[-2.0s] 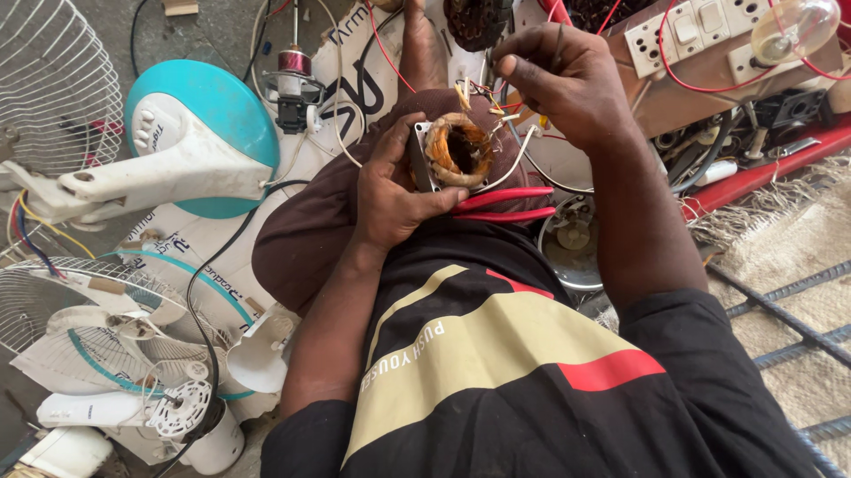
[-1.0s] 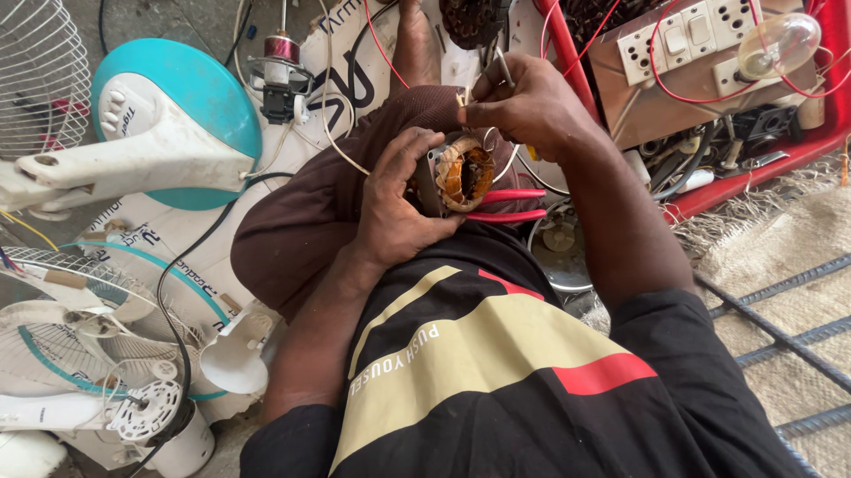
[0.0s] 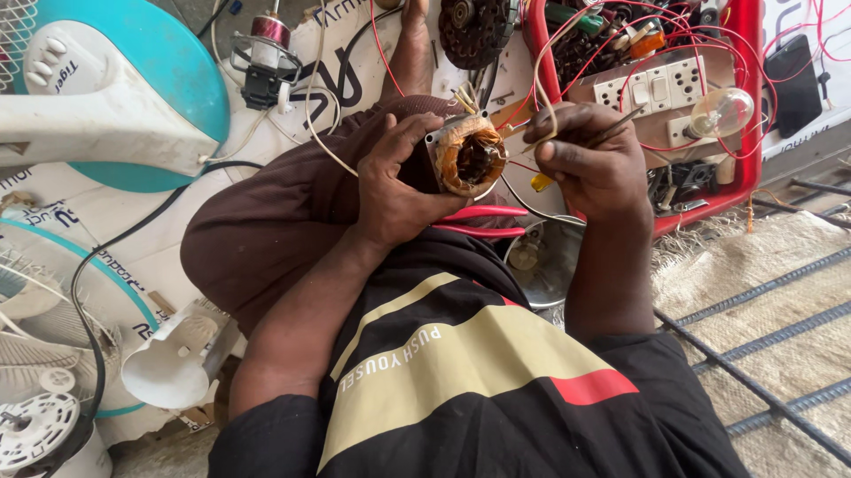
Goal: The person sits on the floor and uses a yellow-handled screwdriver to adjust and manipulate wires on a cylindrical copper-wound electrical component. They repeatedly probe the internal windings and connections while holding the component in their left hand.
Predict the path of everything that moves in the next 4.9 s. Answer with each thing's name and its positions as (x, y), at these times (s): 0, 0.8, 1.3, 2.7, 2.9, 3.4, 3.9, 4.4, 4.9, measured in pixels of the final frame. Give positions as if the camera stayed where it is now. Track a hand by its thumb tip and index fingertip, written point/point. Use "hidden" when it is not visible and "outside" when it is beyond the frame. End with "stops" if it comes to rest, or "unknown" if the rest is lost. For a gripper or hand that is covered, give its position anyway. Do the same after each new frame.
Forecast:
copper-wound motor stator: (467, 155) (465, 157) (464, 158) (462, 157) (463, 158) (465, 158) (489, 135) (489, 130) (474, 134)
yellow-handled screwdriver: (572, 157) hidden hidden (572, 171) (566, 179) (565, 164) (630, 142) (624, 134) (588, 135)
long white wire: (354, 173) (382, 192) (374, 178) (368, 145) (370, 144) (370, 144) (362, 140) stops
left hand: (467, 194)/(438, 122) (426, 231)/(400, 154) (337, 186)/(316, 156) (453, 191)/(440, 126) (453, 194)/(441, 128) (458, 189)/(444, 128) (489, 155)/(454, 105) (493, 139)/(458, 104) (482, 143)/(437, 109)
right hand: (547, 149)/(547, 132) (486, 231)/(483, 211) (503, 157)/(511, 140) (538, 162)/(541, 145) (536, 163)/(538, 147) (546, 151)/(557, 115) (620, 136)/(635, 91) (606, 129)/(594, 110) (553, 134)/(559, 118)

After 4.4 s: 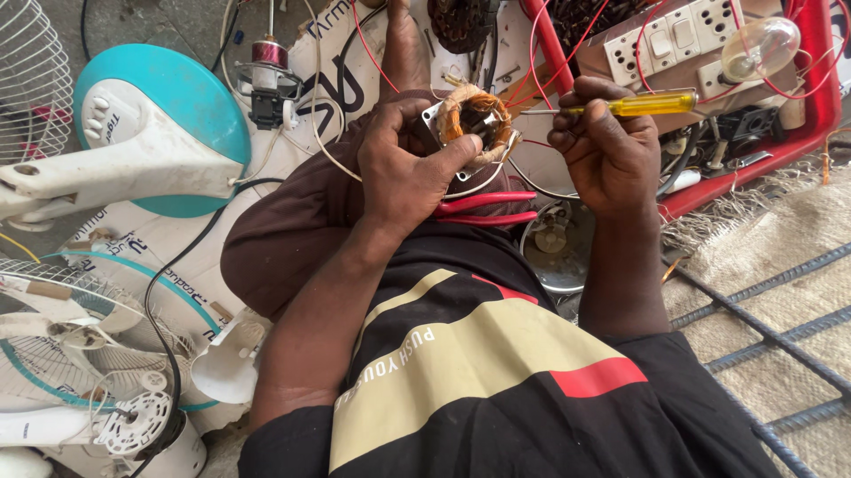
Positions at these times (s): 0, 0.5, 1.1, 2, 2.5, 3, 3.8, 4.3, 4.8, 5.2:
copper-wound motor stator: (469, 127) (454, 134) (458, 133) (457, 138) (452, 140) (445, 147) (442, 154) (445, 156) (441, 159) (438, 155)
yellow-handled screwdriver: (625, 108) (582, 115) (573, 113) (637, 119) (576, 138) (607, 127) (613, 129) (617, 138) (598, 146) (588, 156)
left hand: (470, 140)/(432, 106) (459, 146)/(410, 116) (468, 147)/(418, 117) (459, 156)/(416, 123) (450, 156)/(411, 124) (442, 166)/(405, 129) (440, 180)/(404, 138) (445, 189)/(406, 136) (430, 178)/(395, 134) (439, 182)/(434, 170)
right hand: (602, 106)/(588, 84) (542, 120)/(548, 100) (537, 121)/(541, 102) (578, 120)/(587, 104) (514, 155)/(512, 139) (538, 140)/(537, 127) (548, 148)/(543, 142) (550, 163)/(548, 160) (537, 185)/(534, 174) (531, 199)/(527, 185)

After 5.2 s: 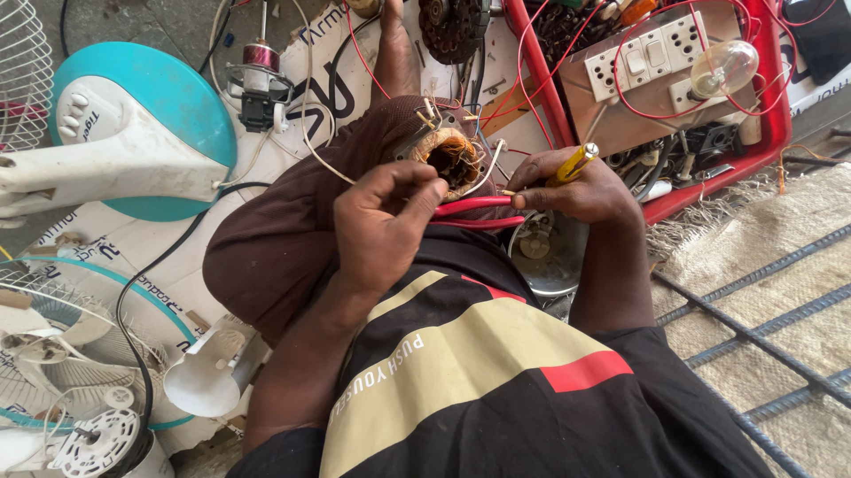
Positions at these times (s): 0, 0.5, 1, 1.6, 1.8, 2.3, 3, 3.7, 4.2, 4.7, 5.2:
yellow-handled screwdriver: (572, 166) (544, 167) (561, 171) (560, 171) (564, 167) (540, 201) (573, 159) (550, 160) (542, 160) (546, 164) (539, 176)
left hand: (438, 184)/(433, 173) (488, 212)/(491, 197) (449, 182)/(459, 190) (467, 195)/(463, 186) (463, 181)/(459, 179) (443, 160)/(451, 154) (436, 185)/(436, 173) (459, 168)/(456, 152) (447, 160)/(448, 146) (448, 165)/(448, 158) (449, 159)/(452, 151)
right hand: (519, 206)/(515, 193) (494, 222)/(496, 206) (506, 216)/(503, 200) (502, 214)/(507, 206) (501, 199)/(505, 193) (478, 191)/(497, 195) (499, 173)/(495, 153) (478, 174)/(474, 159) (476, 169)/(478, 152) (479, 168)/(480, 155) (481, 184)/(477, 167)

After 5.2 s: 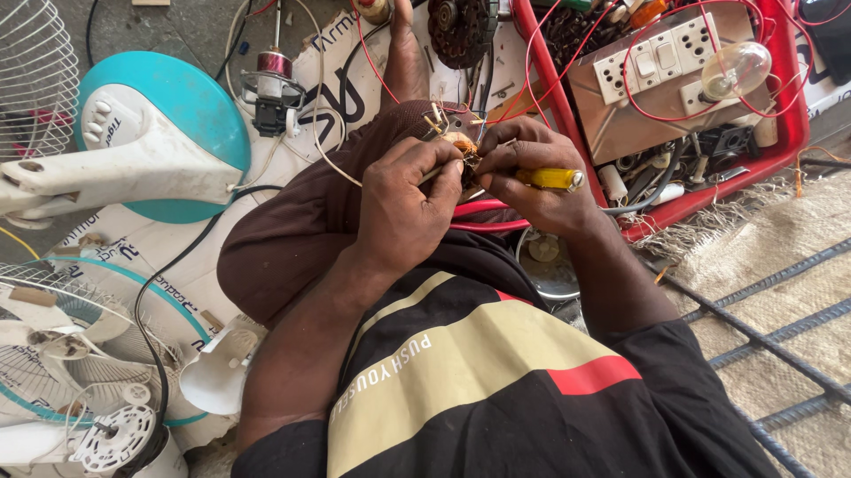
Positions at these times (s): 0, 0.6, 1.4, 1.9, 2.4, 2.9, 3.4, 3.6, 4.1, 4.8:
yellow-handled screwdriver: (547, 178) (536, 171) (532, 177) (536, 176) (539, 182) (533, 184) (539, 180) (537, 187) (541, 180) (575, 147)
left hand: (457, 161)/(459, 153) (461, 156)/(462, 146) (451, 157)/(453, 144) (457, 174)/(456, 169) (451, 153)/(450, 144) (459, 157)/(459, 154) (462, 177)/(461, 173) (461, 155)/(465, 153) (467, 175)/(467, 175) (450, 132)/(445, 102)
right hand: (489, 186)/(484, 169) (467, 183)/(468, 160) (467, 173)/(471, 149) (474, 164)/(473, 151) (474, 167)/(477, 156) (472, 168)/(474, 155) (479, 158)/(483, 149) (475, 167)/(477, 156) (481, 156)/(487, 145) (511, 131)/(509, 124)

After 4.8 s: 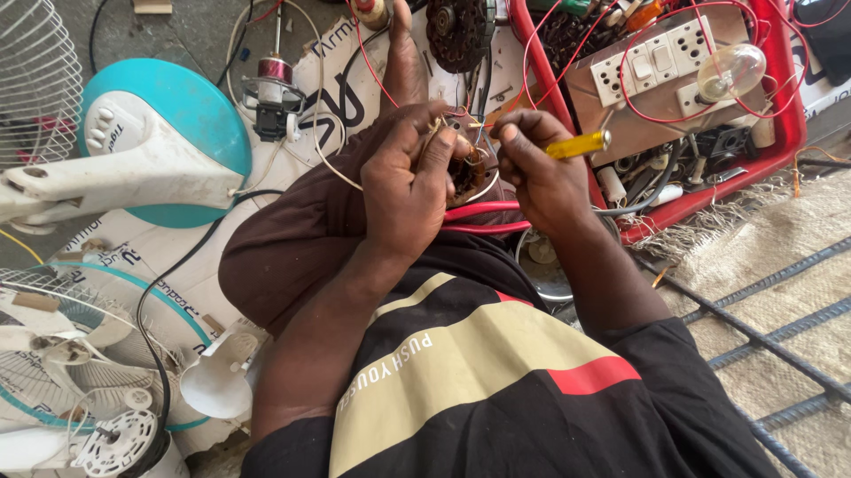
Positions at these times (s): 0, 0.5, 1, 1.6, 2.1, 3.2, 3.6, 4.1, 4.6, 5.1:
yellow-handled screwdriver: (573, 146) (590, 138) (595, 136) (597, 140) (593, 140) (582, 135) (577, 140) (574, 145) (573, 156) (583, 152)
left hand: (448, 132)/(442, 102) (455, 152)/(478, 130) (495, 148)/(499, 141) (496, 142)/(493, 143) (495, 141)/(493, 143) (494, 139)/(494, 141) (492, 140)/(491, 133) (488, 132)/(484, 133) (482, 125)/(478, 126) (480, 127)/(481, 126)
right hand: (509, 131)/(507, 123) (520, 139)/(521, 124) (525, 142)/(525, 126) (526, 154)/(522, 136) (525, 135)/(522, 139) (527, 120)/(522, 136) (509, 146)/(501, 133) (514, 151)/(512, 145) (514, 170)/(512, 163) (535, 161)/(531, 153)

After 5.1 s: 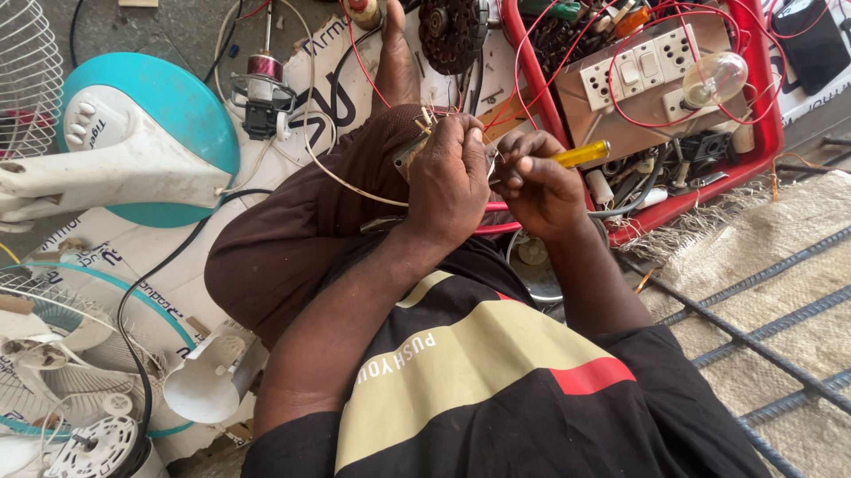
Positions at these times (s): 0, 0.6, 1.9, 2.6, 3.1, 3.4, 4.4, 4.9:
yellow-handled screwdriver: (574, 157) (596, 141) (578, 141) (589, 140) (561, 135) (550, 137) stops
left hand: (476, 130)/(476, 130) (478, 130)/(478, 129) (450, 124)/(450, 116) (453, 141)/(440, 123) (453, 168)/(448, 157) (464, 165)/(459, 160) (466, 158)/(457, 163) (464, 157)/(458, 162)
right hand: (527, 165)/(524, 157) (575, 128)/(566, 122) (523, 142)/(517, 142) (532, 138)/(525, 142) (506, 153)/(497, 126) (492, 147)/(485, 145) (492, 150)/(487, 132) (490, 153)/(484, 134)

